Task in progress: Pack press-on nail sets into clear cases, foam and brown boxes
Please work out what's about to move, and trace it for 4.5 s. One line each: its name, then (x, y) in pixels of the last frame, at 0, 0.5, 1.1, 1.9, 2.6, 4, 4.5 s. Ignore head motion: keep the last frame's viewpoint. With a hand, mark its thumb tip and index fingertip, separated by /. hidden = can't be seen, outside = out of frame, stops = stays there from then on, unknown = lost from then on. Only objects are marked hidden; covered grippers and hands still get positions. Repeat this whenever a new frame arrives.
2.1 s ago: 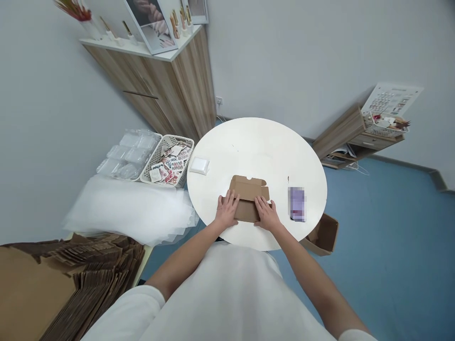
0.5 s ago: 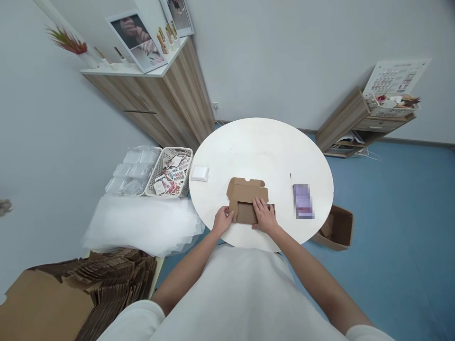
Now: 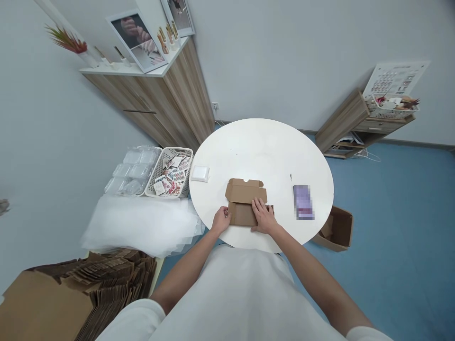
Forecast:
brown cardboard mailer box: (245, 203) (244, 204) (248, 202) (255, 199) (254, 200) (257, 198) (264, 187)
left hand: (230, 214)/(229, 211) (226, 217)/(227, 213) (239, 231)/(235, 200) (246, 225)/(242, 198) (247, 226)/(243, 199) (244, 220)/(240, 212) (252, 210)/(245, 201)

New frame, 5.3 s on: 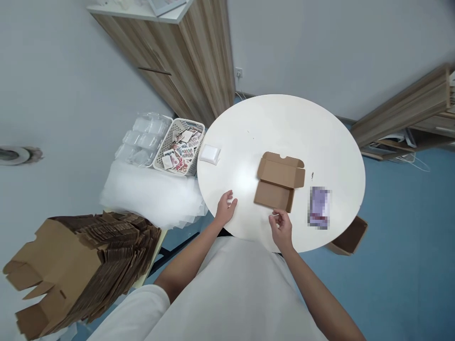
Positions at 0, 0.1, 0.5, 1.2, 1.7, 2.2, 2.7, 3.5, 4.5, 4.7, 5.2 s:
brown cardboard mailer box: (278, 182) (278, 182) (278, 182) (278, 182) (278, 182) (278, 182) (278, 182) (278, 184) (271, 186) (272, 186) (269, 199)
white foam-wrapped nail case: (210, 153) (210, 153) (207, 153) (207, 159) (219, 171) (280, 199) (284, 208) (282, 230) stops
left hand: (235, 199)/(231, 190) (221, 189)/(217, 182) (208, 158)/(202, 153) (209, 167)/(210, 163) (224, 179)/(224, 173) (264, 195)/(266, 189) (263, 203)/(268, 199) (261, 199)/(261, 191) (248, 166)/(253, 172) (249, 165)/(257, 171) (248, 180)/(258, 185)
right hand: (271, 216)/(273, 211) (253, 208)/(254, 203) (218, 166)/(222, 165) (221, 168)/(225, 166) (237, 180)/(241, 177) (280, 201)/(281, 197) (279, 206)/(276, 199) (291, 203)/(293, 196) (308, 177)/(289, 179) (310, 177)/(290, 177) (305, 196)/(288, 194)

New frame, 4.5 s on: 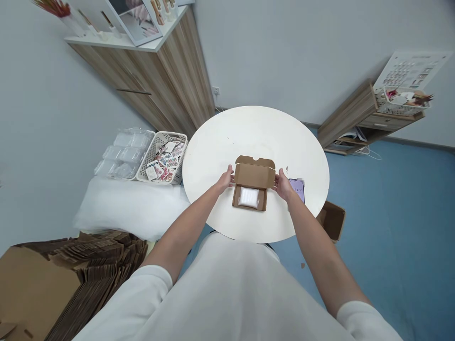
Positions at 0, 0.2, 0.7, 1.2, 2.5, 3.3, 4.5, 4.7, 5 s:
brown cardboard mailer box: (253, 183) (253, 182) (252, 193) (250, 198) (252, 194) (251, 193) (248, 195) (244, 199) (243, 208)
left hand: (230, 165)/(235, 172) (229, 164)/(239, 170) (230, 178)/(240, 182) (237, 200)/(231, 193) (240, 200)/(238, 189) (239, 194)/(237, 181) (234, 200)/(235, 190) (238, 208)/(232, 197) (240, 213)/(229, 201)
right hand: (281, 169)/(267, 174) (282, 168)/(267, 172) (280, 184)/(267, 186) (265, 205)/(269, 198) (268, 199)/(269, 189) (269, 190)/(265, 189) (267, 202)/(265, 197) (263, 210)/(264, 204) (257, 217)/(265, 207)

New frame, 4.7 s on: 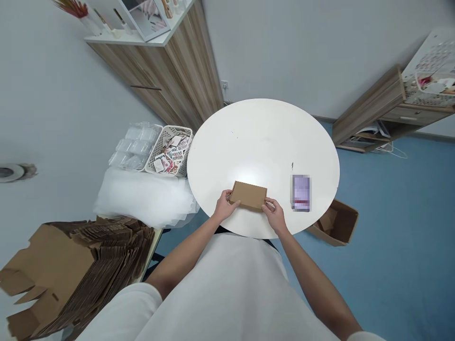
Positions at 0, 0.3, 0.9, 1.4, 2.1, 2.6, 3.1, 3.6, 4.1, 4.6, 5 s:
brown cardboard mailer box: (249, 195) (247, 204) (259, 207) (299, 233) (330, 219) (330, 219) hidden hidden hidden hidden hidden
left hand: (239, 203)/(233, 192) (240, 209)/(231, 196) (247, 209)/(241, 195) (333, 239)/(323, 221) (358, 240)/(352, 230) (260, 211)/(257, 202) (203, 218)/(202, 210) (171, 196)/(171, 192) (162, 171)/(163, 169) (159, 173)/(163, 170) (157, 168)/(153, 161)
right hand: (264, 207)/(265, 201) (258, 213)/(267, 204) (266, 216)/(273, 208) (352, 252)/(356, 248) (376, 260)/(376, 253) (294, 209)/(294, 200) (230, 202)/(231, 199) (189, 183)/(191, 182) (169, 168)/(169, 164) (160, 166)/(160, 161) (165, 162)/(169, 159)

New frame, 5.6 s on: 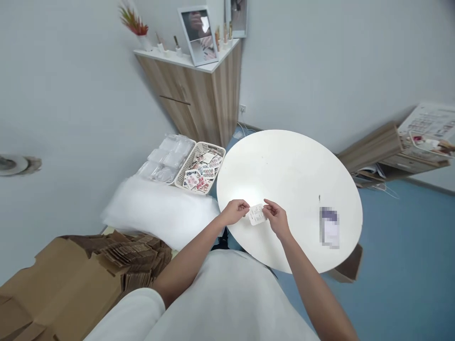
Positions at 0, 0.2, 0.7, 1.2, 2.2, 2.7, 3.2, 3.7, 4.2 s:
card of blue press-on nails: (257, 214) (270, 216) (282, 233) (281, 233) (238, 209) (235, 201) (234, 200) (233, 198) (232, 195)
left hand: (249, 209)/(250, 209) (262, 218)/(260, 217) (279, 234)/(274, 230) (279, 237)/(274, 229) (232, 214)/(233, 205) (227, 212)/(230, 204) (225, 214)/(229, 207) (229, 205)/(231, 198) (228, 207)/(229, 200)
right hand: (265, 209)/(264, 201) (280, 223)/(279, 213) (295, 240)/(292, 238) (290, 242)/(290, 226) (239, 217)/(242, 203) (237, 209)/(238, 201) (235, 220)/(238, 209) (232, 217)/(235, 205) (231, 213)/(233, 203)

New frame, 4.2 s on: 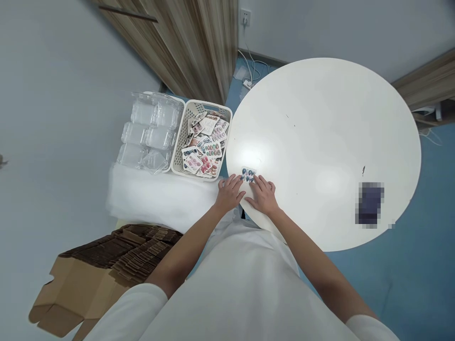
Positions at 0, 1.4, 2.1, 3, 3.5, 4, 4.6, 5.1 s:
clear plastic case: hidden hidden hidden (139, 171) (131, 158) (126, 162) (175, 214) (265, 238)
left hand: (244, 192)/(244, 182) (241, 189)/(241, 179) (229, 238)/(226, 225) (124, 185)/(118, 176) (124, 168)/(119, 161) (119, 171)/(116, 163) (159, 222)/(155, 209) (259, 241)/(253, 220)
right hand: (248, 198)/(250, 184) (253, 194)/(255, 181) (261, 206)/(248, 199) (153, 174)/(143, 164) (140, 164)/(133, 150) (135, 170)/(132, 156) (184, 223)/(190, 214) (279, 255)/(282, 241)

